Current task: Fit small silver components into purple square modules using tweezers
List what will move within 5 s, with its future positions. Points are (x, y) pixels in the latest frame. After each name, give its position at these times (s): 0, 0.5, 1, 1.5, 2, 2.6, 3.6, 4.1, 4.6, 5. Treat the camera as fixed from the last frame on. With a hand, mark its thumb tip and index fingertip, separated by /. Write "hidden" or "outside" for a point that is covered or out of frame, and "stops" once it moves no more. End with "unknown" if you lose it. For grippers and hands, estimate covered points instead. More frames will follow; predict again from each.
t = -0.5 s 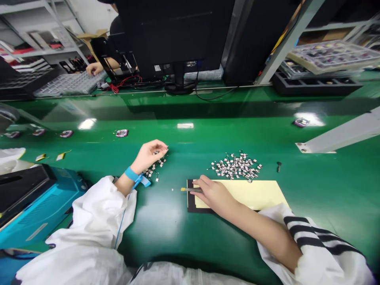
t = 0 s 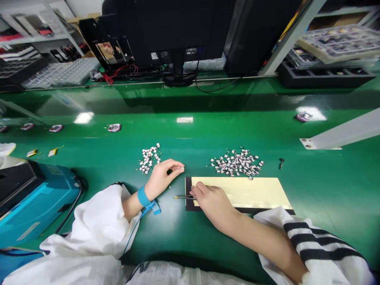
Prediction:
purple square module: (304, 116) (304, 116) (304, 116) (304, 116) (304, 116) (304, 116) (304, 116) (286, 112) (288, 109) (201, 164)
metal tweezers with yellow end: (187, 197) (191, 192) (207, 171) (205, 174) (203, 175) (200, 176) (223, 152) (280, 110) (286, 104) (202, 156)
small silver component: (183, 169) (186, 174) (186, 179) (190, 186) (189, 186) (188, 186) hidden hidden hidden hidden
left hand: (184, 170)/(184, 168) (185, 175)/(188, 175) (187, 182)/(188, 176) (189, 188)/(192, 186) (189, 188)/(192, 186) (188, 189)/(190, 186) (188, 181)/(188, 178) unknown
right hand: (196, 192)/(195, 194) (197, 193)/(197, 192) (193, 180)/(195, 182) (192, 187)/(194, 188) (190, 188)/(193, 190) (187, 189)/(191, 190) (210, 164)/(211, 166) (277, 113)/(281, 111) (278, 113)/(283, 111) (196, 165)/(206, 152)

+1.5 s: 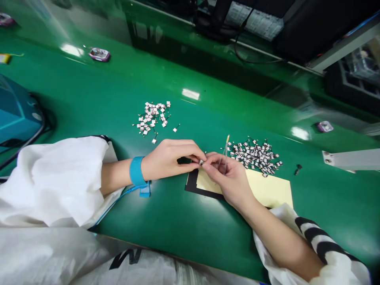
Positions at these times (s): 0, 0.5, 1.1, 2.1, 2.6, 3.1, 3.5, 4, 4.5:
purple square module: (324, 127) (324, 127) (324, 127) (324, 127) (326, 112) (337, 108) (224, 137) (195, 142) (193, 141)
metal tweezers with yellow end: (226, 154) (222, 153) (216, 154) (261, 132) (323, 109) (339, 103) (227, 131) (230, 147) (225, 152)
left hand: (200, 164)/(205, 163) (199, 164)/(205, 163) (197, 165)/(202, 162) (204, 155)/(203, 152) unknown
right hand: (202, 164)/(204, 166) (201, 165)/(202, 168) (197, 165)/(198, 167) (240, 141)/(235, 146) (319, 112)/(322, 111) (324, 111)/(328, 112) (216, 139)/(232, 127) (212, 151)/(209, 149) (255, 134)/(225, 146)

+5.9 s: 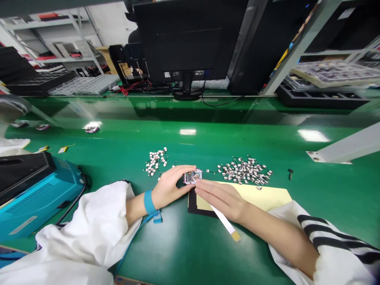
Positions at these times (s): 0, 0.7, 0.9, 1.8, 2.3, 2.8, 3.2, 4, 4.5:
metal tweezers with yellow end: (220, 215) (224, 211) (224, 210) (227, 183) (224, 186) (228, 204) (231, 183) (227, 181) (227, 179)
left hand: (195, 184)/(197, 170) (195, 184)/(196, 173) (194, 182)/(194, 173) (196, 183)/(195, 172) (196, 184)/(195, 176) (196, 185)/(194, 179) (196, 185)/(190, 184) stops
right hand: (207, 198)/(196, 192) (207, 194)/(196, 189) (208, 194)/(196, 189) (202, 184)/(204, 178) (201, 185)/(201, 181) (203, 194)/(198, 190) (204, 185)/(207, 178) stops

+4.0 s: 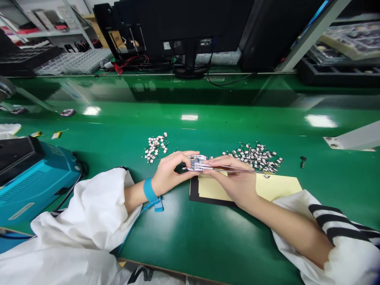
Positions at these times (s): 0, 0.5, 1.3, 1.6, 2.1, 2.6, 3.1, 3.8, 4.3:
purple square module: (198, 162) (197, 163) (193, 166) (192, 166) (197, 165) (196, 166) (195, 167) (194, 167) (181, 151)
metal tweezers with yellow end: (234, 169) (235, 167) (235, 170) (234, 171) (242, 176) (241, 180) (244, 182) (245, 184) (256, 194)
left hand: (199, 174)/(190, 171) (199, 174)/(189, 171) (200, 178)/(195, 174) (201, 178)/(195, 171) (198, 179)/(195, 170) (200, 182)/(196, 172) (200, 182)/(196, 169) (199, 182)/(195, 171) (190, 162)/(186, 155)
right hand: (205, 171)/(210, 166) (205, 174)/(211, 167) (205, 172)/(209, 168) (208, 172)/(212, 168) (207, 179)/(212, 175) (207, 182)/(210, 177) (208, 185)/(210, 179) (208, 185)/(210, 179) (212, 186)/(217, 184)

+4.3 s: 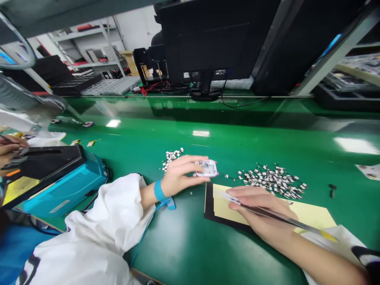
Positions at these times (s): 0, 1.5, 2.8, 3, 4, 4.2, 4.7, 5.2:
purple square module: (206, 168) (145, 129) stops
metal tweezers with yellow end: (279, 217) (230, 214) (224, 213) (218, 211) (218, 201) (214, 201) (210, 196) (215, 189)
small silver component: hidden hidden (178, 146) (178, 147) (181, 137) (203, 156) (210, 173) (210, 174)
left hand: (208, 178)/(204, 171) (179, 149)/(184, 150) (177, 148)/(179, 143) (175, 148)/(179, 145) (182, 139)/(183, 137) (202, 159)/(203, 155) (211, 176)/(213, 173) (211, 178)/(212, 168)
right hand: (230, 204)/(237, 202) (211, 207)/(208, 205) (215, 196)/(212, 198) (214, 196)/(212, 199) (217, 188)/(211, 187) (213, 190)/(212, 184) (217, 193)/(213, 186) (217, 190)/(215, 190)

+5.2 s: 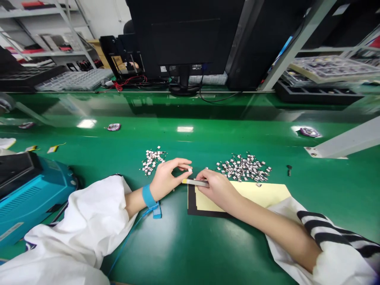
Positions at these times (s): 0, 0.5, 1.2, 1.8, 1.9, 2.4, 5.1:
metal tweezers with yellow end: (197, 183) (210, 172) (210, 172) (210, 173) (210, 172) (210, 173) (194, 175)
small silver component: (190, 169) (192, 175) (193, 176) (194, 177) (194, 177) (194, 176) hidden
left hand: (191, 172)/(191, 163) (192, 175)/(194, 170) (195, 178)/(196, 172) stops
right hand: (199, 183)/(197, 183) (194, 176)/(197, 181) (194, 178)/(197, 182) (194, 177)/(198, 183) (194, 177)/(198, 182) (194, 176)/(197, 181) (189, 185)/(193, 176)

